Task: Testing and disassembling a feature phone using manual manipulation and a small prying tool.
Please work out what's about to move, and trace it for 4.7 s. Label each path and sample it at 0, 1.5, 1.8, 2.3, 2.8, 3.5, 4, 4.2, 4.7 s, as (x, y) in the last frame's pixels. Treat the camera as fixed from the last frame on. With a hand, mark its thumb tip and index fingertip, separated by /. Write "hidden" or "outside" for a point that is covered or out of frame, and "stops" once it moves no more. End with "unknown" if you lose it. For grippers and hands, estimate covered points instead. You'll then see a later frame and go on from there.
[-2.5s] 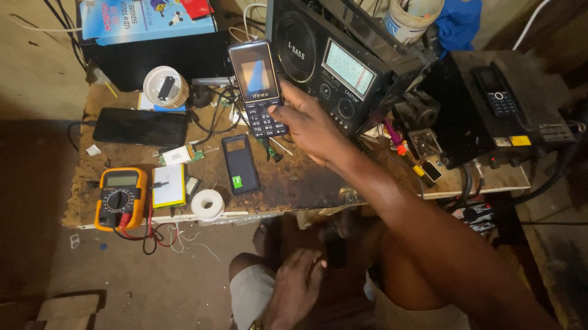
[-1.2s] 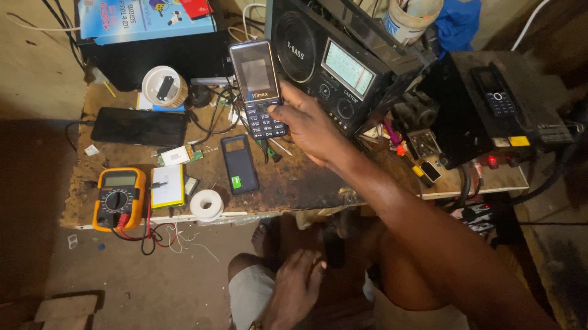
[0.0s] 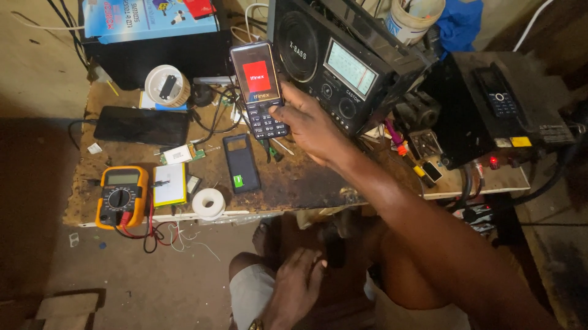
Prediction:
black Ifinex feature phone: (259, 90) (271, 86) (273, 86) (284, 78) (263, 92) (268, 93) (268, 97) stops
left hand: (322, 262)/(322, 257) (322, 262)/(322, 256) (312, 255)/(310, 252) (303, 249)/(302, 246) (310, 254)/(308, 250) (293, 243)/(294, 238) (289, 242)/(291, 237) stops
right hand: (270, 107)/(261, 79) (267, 124)/(270, 77) (265, 118)/(271, 79) (273, 112)/(287, 68) (258, 127)/(264, 72) (264, 130)/(264, 88) (259, 130)/(260, 96) (258, 130)/(259, 103) (265, 129)/(263, 99)

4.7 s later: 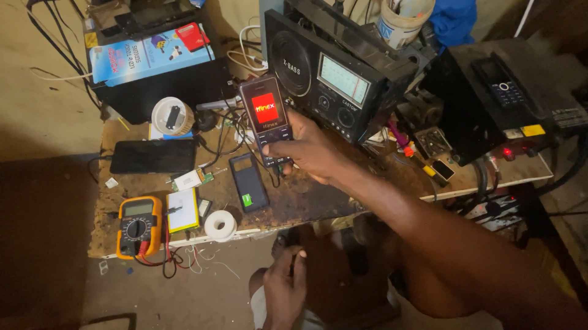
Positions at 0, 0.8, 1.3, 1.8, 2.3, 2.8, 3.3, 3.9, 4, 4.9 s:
right hand: (265, 151)/(261, 121) (269, 154)/(263, 117) (270, 156)/(278, 111) (270, 156)/(266, 115) (271, 153)/(270, 110) (264, 156)/(261, 122) (264, 153)/(278, 108) (276, 130)/(284, 111) (273, 131)/(281, 112) (264, 156)/(260, 115)

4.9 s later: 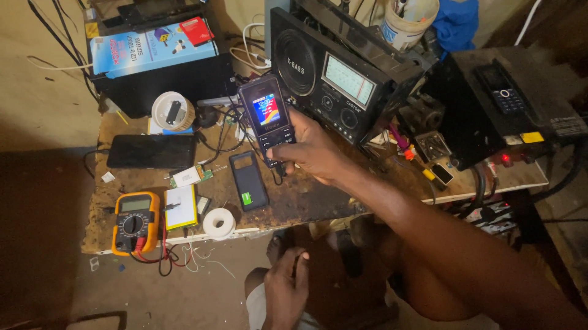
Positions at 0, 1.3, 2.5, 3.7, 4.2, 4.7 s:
right hand: (267, 155)/(264, 113) (276, 149)/(258, 120) (275, 147)/(283, 111) (276, 151)/(261, 114) (278, 148)/(284, 110) (273, 159)/(281, 105)

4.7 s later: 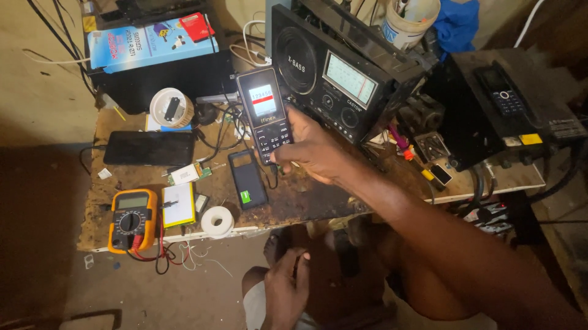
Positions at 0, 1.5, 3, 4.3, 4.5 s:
black charging cable: (274, 182) (269, 178) (265, 175) (276, 174) (286, 176)
left hand: (304, 257)/(307, 253) (304, 256)/(306, 252) (305, 258)/(309, 255) (298, 256)/(300, 248) (291, 256)/(292, 242)
right hand: (273, 157)/(282, 103) (277, 159)/(283, 102) (277, 151)/(271, 104) (271, 138)/(262, 118) (276, 138)/(278, 109)

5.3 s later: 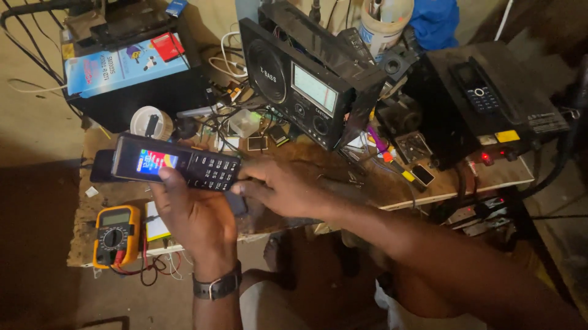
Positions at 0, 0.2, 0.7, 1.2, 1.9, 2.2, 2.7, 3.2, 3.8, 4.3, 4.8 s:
black Ifinex feature phone: (176, 165) (139, 175) (201, 203) (219, 224) (236, 249) (231, 242) (239, 258) (247, 257) (233, 263) stops
red phone battery: hidden hidden hidden hidden hidden (203, 264) (209, 274) (202, 275) (267, 209) (261, 201) (261, 201)
black charging cable: (248, 179) (254, 175) (265, 169) (273, 164) stops
left hand: (156, 170)/(160, 152) (123, 187)/(135, 165) (197, 205)/(186, 184) (237, 238)/(207, 214) (262, 260)/(227, 234) (253, 272)/(253, 236) (223, 253)/(254, 239) (227, 254)/(262, 247) (206, 270)/(242, 240) stops
right hand: (234, 185)/(235, 184) (236, 190)/(243, 193) (285, 168)/(262, 157) (242, 227)/(250, 228) (256, 257)/(251, 254) (239, 268)/(237, 264) (242, 258)/(240, 241) (245, 251)/(238, 243) (286, 183)/(273, 183) (232, 216)/(227, 205) (228, 211)/(230, 203)

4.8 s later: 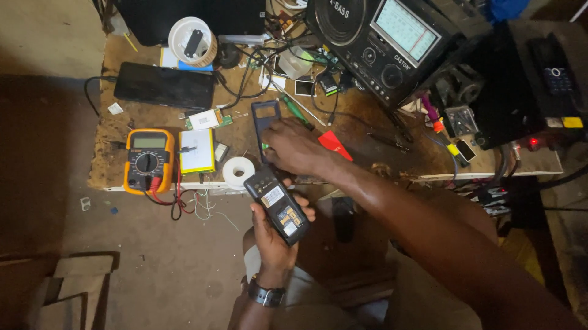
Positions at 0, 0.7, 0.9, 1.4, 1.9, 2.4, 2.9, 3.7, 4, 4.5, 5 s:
black Ifinex feature phone: (277, 204) (263, 208) (264, 204) (258, 205) (259, 205) (258, 204) (271, 199) (251, 198) stops
green SIM card: (267, 155) (267, 158) (274, 165) (269, 173) (269, 173) (269, 173) (286, 172) (283, 186) (280, 188) stops
green SIM card: (265, 146) (265, 146) (265, 146) (265, 146) (266, 156) (278, 165) (299, 166) (292, 176) (291, 178) stops
left hand: (253, 207)/(288, 183) (244, 212)/(269, 188) (257, 205)/(274, 189) (255, 205)/(268, 182) (255, 204)/(277, 194) (254, 208)/(270, 186) (269, 205)/(285, 185) (281, 196)/(268, 182) (281, 192)/(264, 179) (279, 191)/(263, 179) (275, 191)/(263, 180)
right hand: (267, 154)/(269, 146) (278, 142)/(276, 152) (272, 151)/(271, 160) (276, 150)/(266, 148) (270, 159)/(268, 155) (284, 164)/(274, 168) (291, 171)/(286, 170) (290, 183)/(284, 179) (284, 191)/(277, 188) (288, 190)/(276, 187) (285, 186)/(276, 188)

